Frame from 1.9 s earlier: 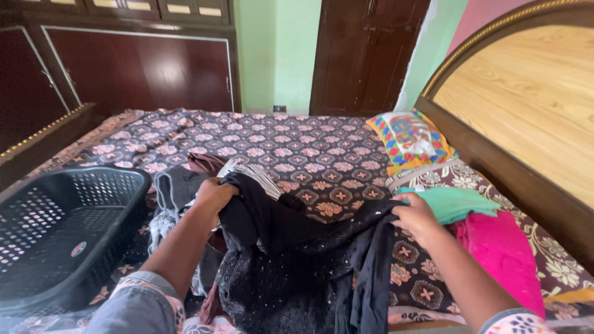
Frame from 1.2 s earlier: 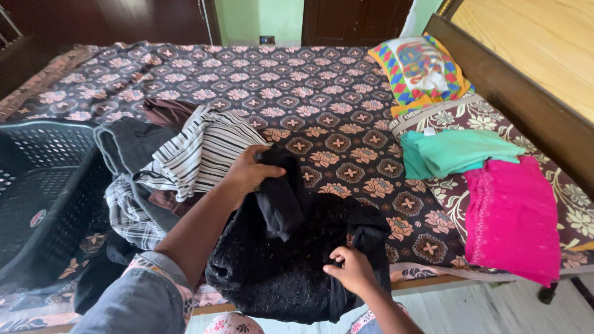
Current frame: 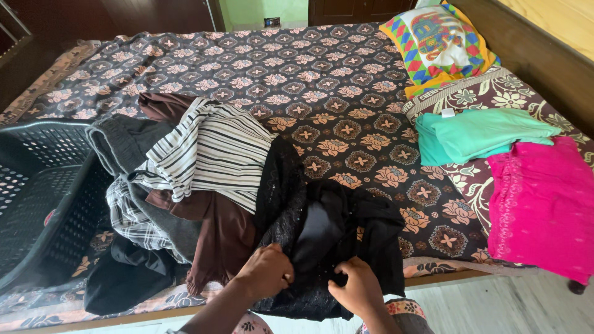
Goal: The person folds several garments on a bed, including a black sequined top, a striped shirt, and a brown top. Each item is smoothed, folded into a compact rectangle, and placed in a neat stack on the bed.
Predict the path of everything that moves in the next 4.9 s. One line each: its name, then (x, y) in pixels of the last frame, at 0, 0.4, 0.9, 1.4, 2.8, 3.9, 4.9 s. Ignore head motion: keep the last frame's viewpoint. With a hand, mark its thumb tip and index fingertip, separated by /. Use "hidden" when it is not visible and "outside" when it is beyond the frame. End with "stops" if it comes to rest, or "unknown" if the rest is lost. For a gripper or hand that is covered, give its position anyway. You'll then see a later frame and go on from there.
black sequined top: (320, 237) (323, 238) (315, 242) (319, 225) (434, 191) (370, 149) (304, 153)
left hand: (289, 288)/(292, 282) (280, 305)/(267, 285) (270, 232)/(253, 233) (241, 175)/(224, 191) (181, 138)/(217, 132) outside outside
right hand: (331, 280)/(337, 269) (332, 276)/(344, 268) (354, 259)/(356, 261) (421, 208)/(414, 197) outside outside outside

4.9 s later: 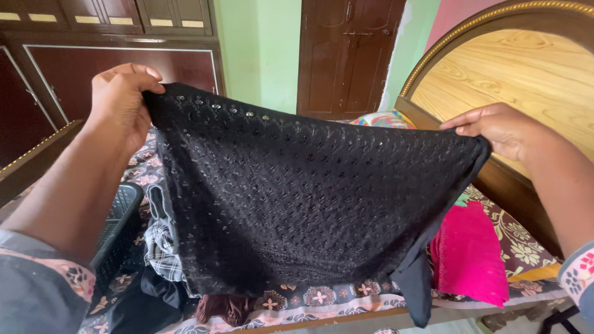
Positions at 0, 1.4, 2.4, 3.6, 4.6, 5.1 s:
black sequined top: (306, 199) (355, 207) (367, 176) (366, 281) (363, 277) (366, 283)
left hand: (159, 87)/(152, 76) (225, 136)/(215, 125) (286, 118)/(283, 110) outside outside outside
right hand: (459, 133)/(445, 128) (514, 123)/(521, 108) (482, 117)/(483, 109) outside/(484, 329) outside outside

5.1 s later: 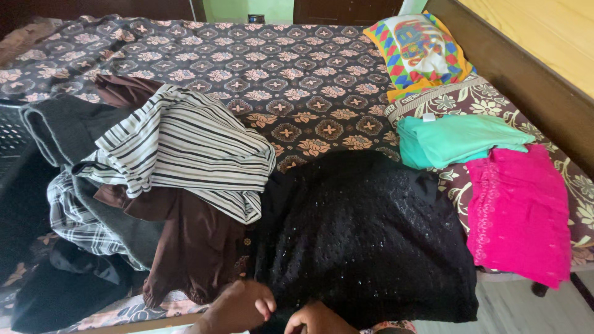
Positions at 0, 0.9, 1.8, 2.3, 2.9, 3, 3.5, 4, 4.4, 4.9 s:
black sequined top: (360, 239) (373, 227) (380, 228) (385, 225) (379, 221) (379, 220) (388, 222) stops
left hand: (262, 310)/(266, 301) (290, 221)/(286, 218) (320, 282)/(331, 274) (316, 211)/(307, 187) (276, 162)/(278, 154) (275, 165)/(280, 149) (297, 244)/(300, 226) (336, 295)/(328, 272) (342, 240)/(336, 210) (281, 178)/(283, 158)
right hand: (289, 333)/outside (328, 230)/(322, 228) (343, 227)/(344, 227) (337, 238)/(354, 212) (352, 240)/(347, 235) (353, 240)/(348, 233) (348, 223)/(353, 230) (367, 223)/(358, 212) (356, 234)/(358, 213) (362, 229)/(352, 216)

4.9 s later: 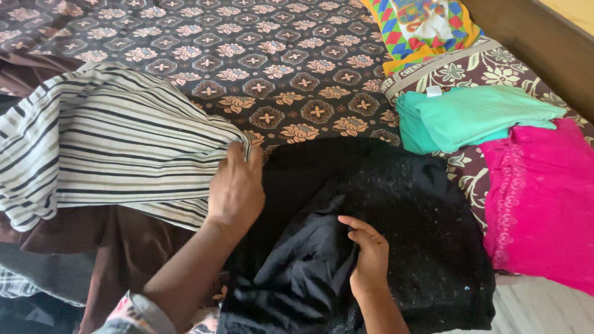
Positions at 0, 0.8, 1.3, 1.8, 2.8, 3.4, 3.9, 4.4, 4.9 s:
black sequined top: (381, 227) (346, 246) (350, 257) (352, 257) (346, 241) (367, 245) (384, 253) (366, 248) (352, 246)
left hand: (253, 180)/(254, 156) (251, 164)/(255, 160) (357, 299)/(337, 221) (306, 287)/(328, 277) (265, 227)/(271, 197) (391, 193)/(377, 140) (453, 179)/(453, 166) (412, 192)/(414, 187) (364, 164)/(373, 146)
right hand: (353, 235)/(342, 220) (368, 225)/(386, 230) (471, 229)/(456, 199) (381, 197)/(391, 186) (394, 185)/(401, 161) (410, 171)/(402, 160) (436, 235)/(427, 207) (425, 259)/(417, 260) (394, 192)/(392, 185)

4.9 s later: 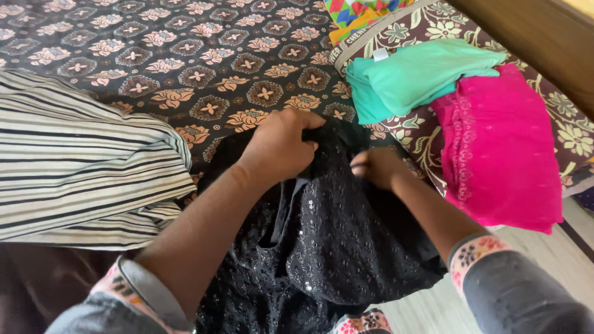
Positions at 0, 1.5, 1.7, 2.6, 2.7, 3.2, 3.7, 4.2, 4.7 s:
black sequined top: (320, 232) (307, 225) (307, 221) (310, 224) (313, 225) (313, 218) (322, 256) (311, 179) (303, 199)
left hand: (314, 144)/(322, 123) (234, 205)/(229, 186) (219, 169)/(207, 158) (205, 303)/(193, 277) (200, 315)/(178, 292) (200, 311)/(183, 304) (119, 333)/(112, 316) (12, 117)/(43, 97) outside
right hand: (360, 168)/(357, 162) (366, 162)/(385, 146) (373, 130)/(389, 133) (454, 273)/(468, 259) (451, 280)/(468, 264) (425, 276)/(420, 269) (556, 276)/(542, 257) (557, 73)/(560, 47) outside

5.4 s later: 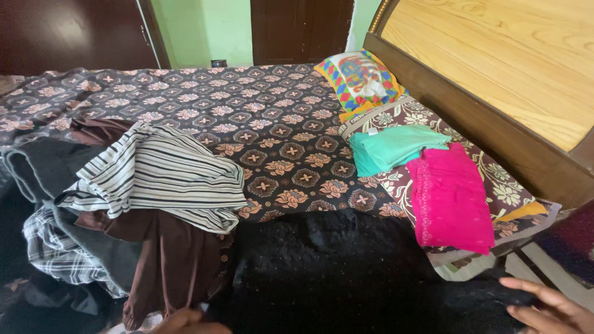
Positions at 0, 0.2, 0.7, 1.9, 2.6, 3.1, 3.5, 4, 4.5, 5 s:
black sequined top: (334, 274) (347, 272) (342, 276) (318, 262) (346, 197) (339, 167) (321, 97) (321, 152) (316, 233) (311, 245)
left hand: (213, 333)/(226, 312) (262, 311)/(285, 295) (333, 256)/(345, 236) (320, 333)/(309, 310) (280, 146)/(280, 102) (271, 44)/(269, 24) (267, 29)/(269, 11) (271, 157)/(275, 143) (275, 288)/(290, 280) (280, 313)/(282, 301)
right hand: (516, 311)/(509, 286) (454, 277)/(449, 252) (367, 273)/(347, 233) (365, 225)/(360, 212) (431, 114)/(437, 101) (430, 39)/(440, 32) (388, 11)/(397, 2) (377, 145)/(380, 137) (396, 287)/(394, 272) (384, 313)/(382, 303)

